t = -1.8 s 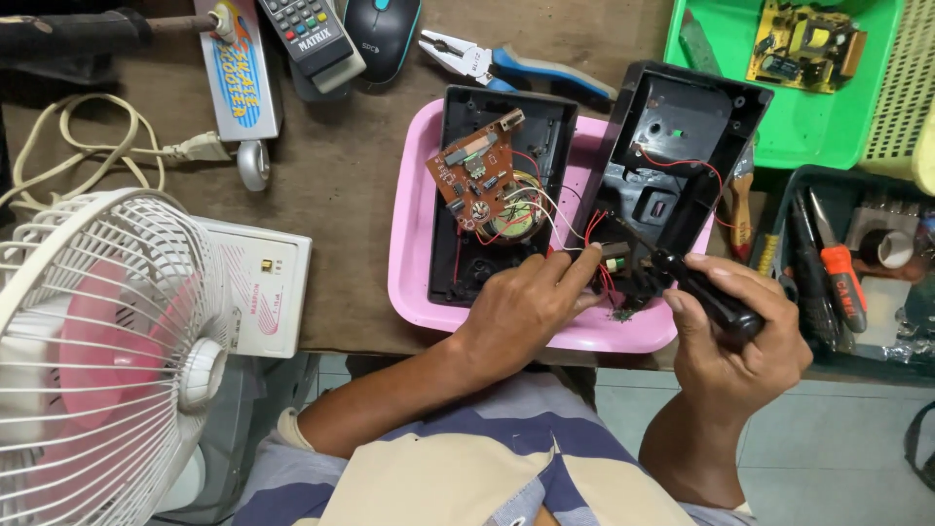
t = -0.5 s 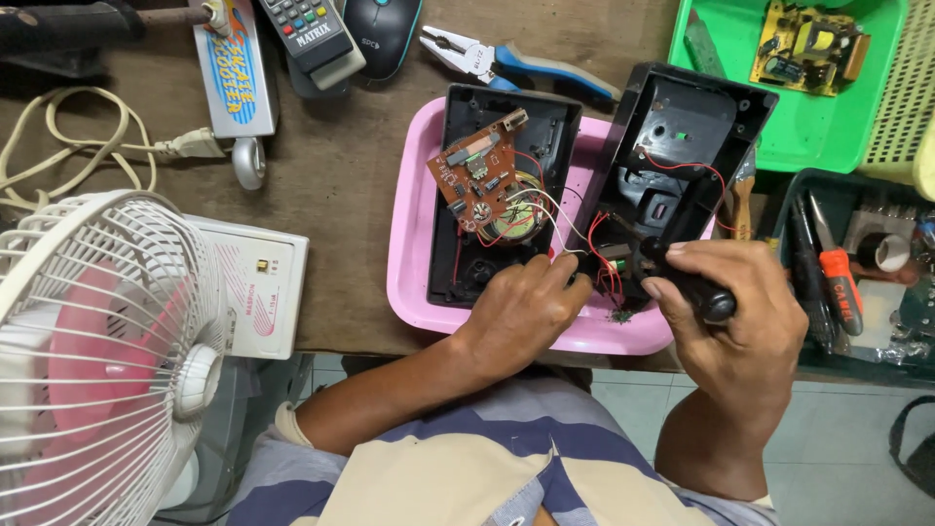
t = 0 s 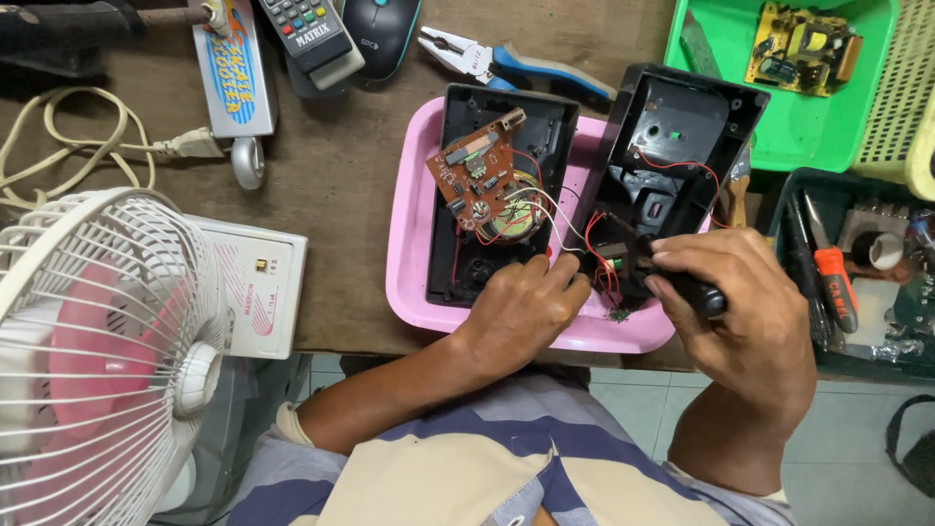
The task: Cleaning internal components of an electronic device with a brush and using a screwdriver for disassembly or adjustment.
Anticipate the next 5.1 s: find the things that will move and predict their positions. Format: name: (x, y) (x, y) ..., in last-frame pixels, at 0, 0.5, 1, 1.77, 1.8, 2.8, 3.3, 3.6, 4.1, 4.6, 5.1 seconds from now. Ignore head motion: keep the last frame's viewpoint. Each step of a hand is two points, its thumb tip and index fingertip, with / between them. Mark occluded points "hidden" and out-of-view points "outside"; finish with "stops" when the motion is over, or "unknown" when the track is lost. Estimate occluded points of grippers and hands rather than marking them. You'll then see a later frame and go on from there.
black-handled screwdriver: (669, 269) (669, 260) (666, 267) (661, 288) (664, 287) (666, 271) (666, 268) (666, 270) stops
left hand: (558, 280)/(562, 301) (554, 281)/(560, 298) (578, 297)/(578, 316) (629, 277)/(660, 255) (629, 276)/(661, 257) (647, 292)/(689, 250) (644, 290)/(687, 246) (646, 292)/(688, 247) (657, 298)/(691, 253) stops
right hand: (644, 282)/(658, 262) (672, 292)/(698, 240) (671, 287)/(698, 270) (636, 346)/(733, 295) (638, 338)/(729, 305) (692, 310)/(729, 293) (695, 304)/(721, 286) (695, 305)/(713, 296) (680, 317)/(721, 294) (700, 302)/(721, 282) (688, 311)/(739, 285)

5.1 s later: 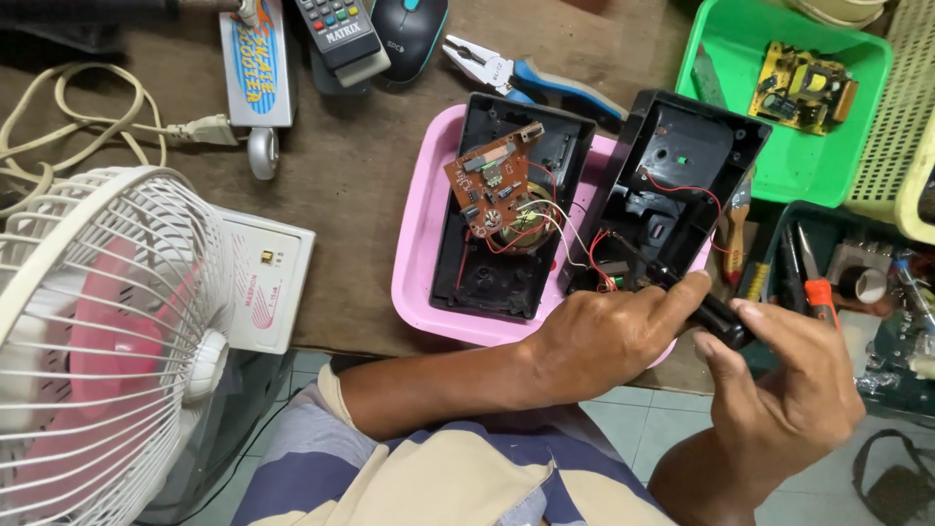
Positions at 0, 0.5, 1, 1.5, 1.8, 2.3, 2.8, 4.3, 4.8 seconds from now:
black-handled screwdriver: (684, 292) (680, 293) (686, 285) (698, 287) (708, 287) (700, 289) (675, 282) (651, 282) (653, 280)
left hand: (663, 314)/(702, 277) (671, 317)/(710, 280) (636, 341)/(641, 308) (566, 300)/(593, 287) (597, 309)/(595, 257) (604, 328)/(601, 255) (600, 326)/(599, 256) (559, 299)/(568, 307) (558, 298)/(568, 306)
right hand: (699, 330)/(750, 308) (689, 337)/(727, 309) (699, 327)/(719, 296) (706, 313)/(723, 303) (724, 314)/(768, 288) (701, 314)/(739, 289) (672, 299)/(699, 275) (633, 296)/(674, 282) (644, 298)/(690, 284)

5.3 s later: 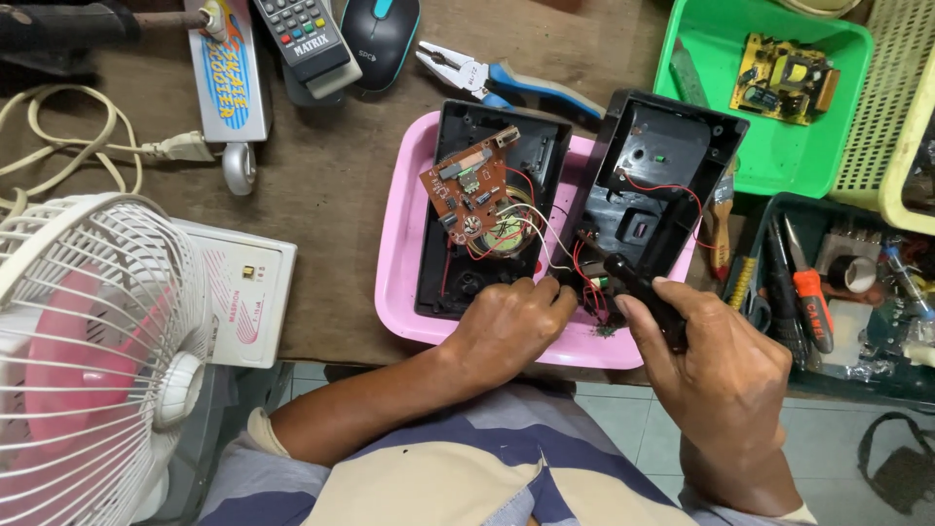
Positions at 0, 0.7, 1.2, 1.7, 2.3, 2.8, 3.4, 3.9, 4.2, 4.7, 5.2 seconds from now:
black-handled screwdriver: (634, 283) (608, 298) (614, 282) (604, 269) (602, 273) (607, 280) (621, 293) (622, 278) (615, 275) (642, 267) (619, 262)
left hand: (543, 301)/(553, 308) (542, 304)/(553, 308) (546, 301)/(555, 305) (549, 305)/(554, 317) (555, 301)/(580, 293) (585, 290)/(601, 243) (598, 278)/(618, 256) (583, 273)/(588, 231) (593, 280)/(612, 222) (616, 272)/(661, 194) (624, 276)/(659, 242)
right hand: (624, 302)/(666, 286) (591, 324)/(621, 314) (588, 294)/(632, 280) (620, 317)/(617, 293) (638, 366)/(625, 344) (650, 326)/(617, 329) (589, 317)/(656, 298) (607, 295)/(646, 272) (614, 299)/(621, 262) (621, 316)/(682, 256) (661, 319)/(629, 280)

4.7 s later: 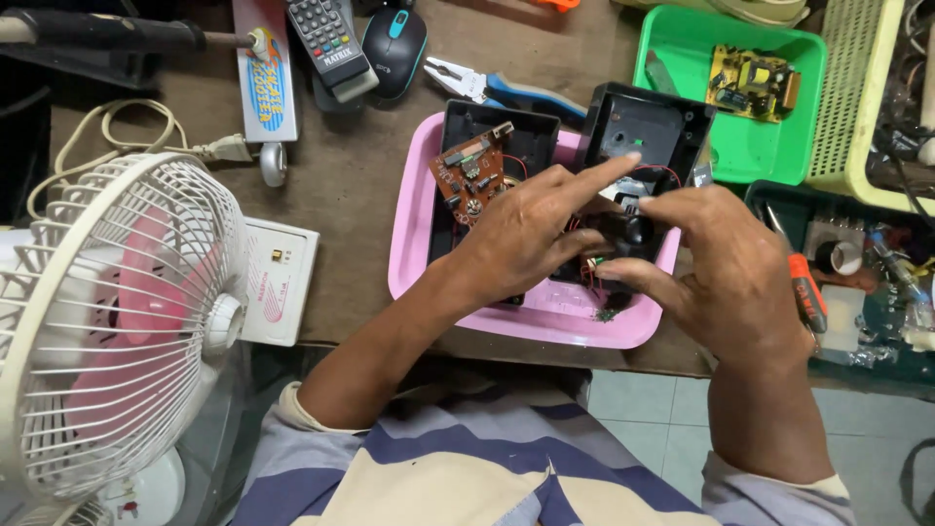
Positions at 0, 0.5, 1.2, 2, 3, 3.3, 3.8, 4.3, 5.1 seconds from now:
black-handled screwdriver: (619, 225) (597, 217) (609, 227) (607, 228) (606, 227) (611, 224) (640, 221) (662, 230) (652, 234)
left hand: (602, 239)/(631, 160) (605, 236)/(633, 201) (610, 247)/(612, 213) (606, 246)/(625, 211) (609, 244)/(615, 214) (614, 242)/(623, 213) (602, 232)/(634, 197) (540, 258)/(573, 235) (527, 274)/(566, 243)
right hand: (604, 268)/(649, 204) (636, 261)/(602, 222) (621, 262)/(623, 209) (616, 259)/(630, 215) (636, 259)/(627, 216) (632, 260)/(620, 205) (648, 251)/(662, 203) (675, 250)/(699, 218) (668, 253)/(689, 223)

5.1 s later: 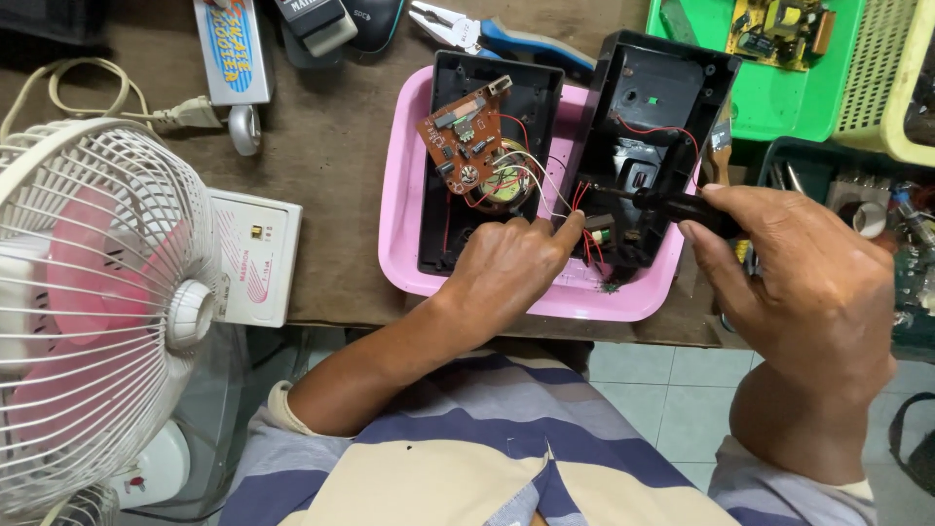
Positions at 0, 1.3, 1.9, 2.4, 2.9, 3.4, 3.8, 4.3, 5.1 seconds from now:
black-handled screwdriver: (669, 205) (645, 213) (633, 221) (649, 243) (644, 236) (643, 229) (643, 226) (636, 218) (719, 220)
left hand: (529, 248)/(571, 213) (526, 249)/(569, 213) (580, 243)/(580, 250) (648, 261)/(650, 218) (656, 261)/(659, 212) (661, 276)/(661, 217) (611, 282)/(621, 234) (600, 282)/(601, 232) (593, 191)/(602, 208)
right hand: (687, 226)/(712, 191) (668, 250)/(678, 212) (648, 259)/(653, 232) (640, 324)/(690, 235) (669, 274)/(670, 242) (672, 263)/(666, 245) (682, 258)/(685, 237) (656, 239)/(662, 217) (753, 239)/(788, 219)

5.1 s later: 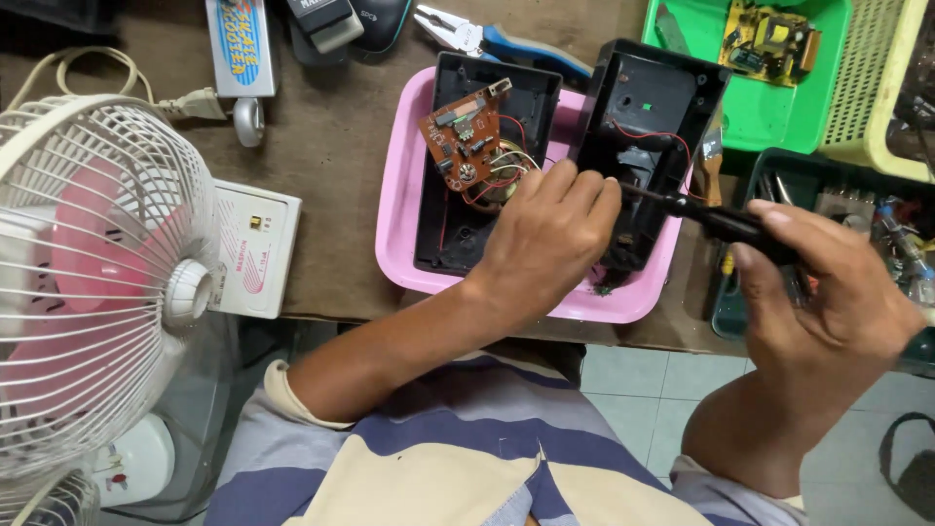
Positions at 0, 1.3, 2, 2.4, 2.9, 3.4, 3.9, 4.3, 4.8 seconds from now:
black-handled screwdriver: (707, 218) (757, 276) (691, 220) (652, 209) (645, 205) (645, 204) (648, 195) (626, 206) (622, 213)
left hand: (588, 189)/(596, 205) (579, 185)/(583, 201) (599, 278)/(596, 223) (597, 275)/(599, 217) (598, 272)/(600, 220) (601, 271)/(600, 221) stops
right hand: (740, 236)/(772, 217) (808, 294)/(832, 283) (710, 236)/(737, 219) (674, 221)/(695, 205) (667, 217)/(687, 200) (659, 215)/(681, 194) (660, 202)/(692, 180) (634, 231)/(643, 186) (629, 232)/(635, 189)

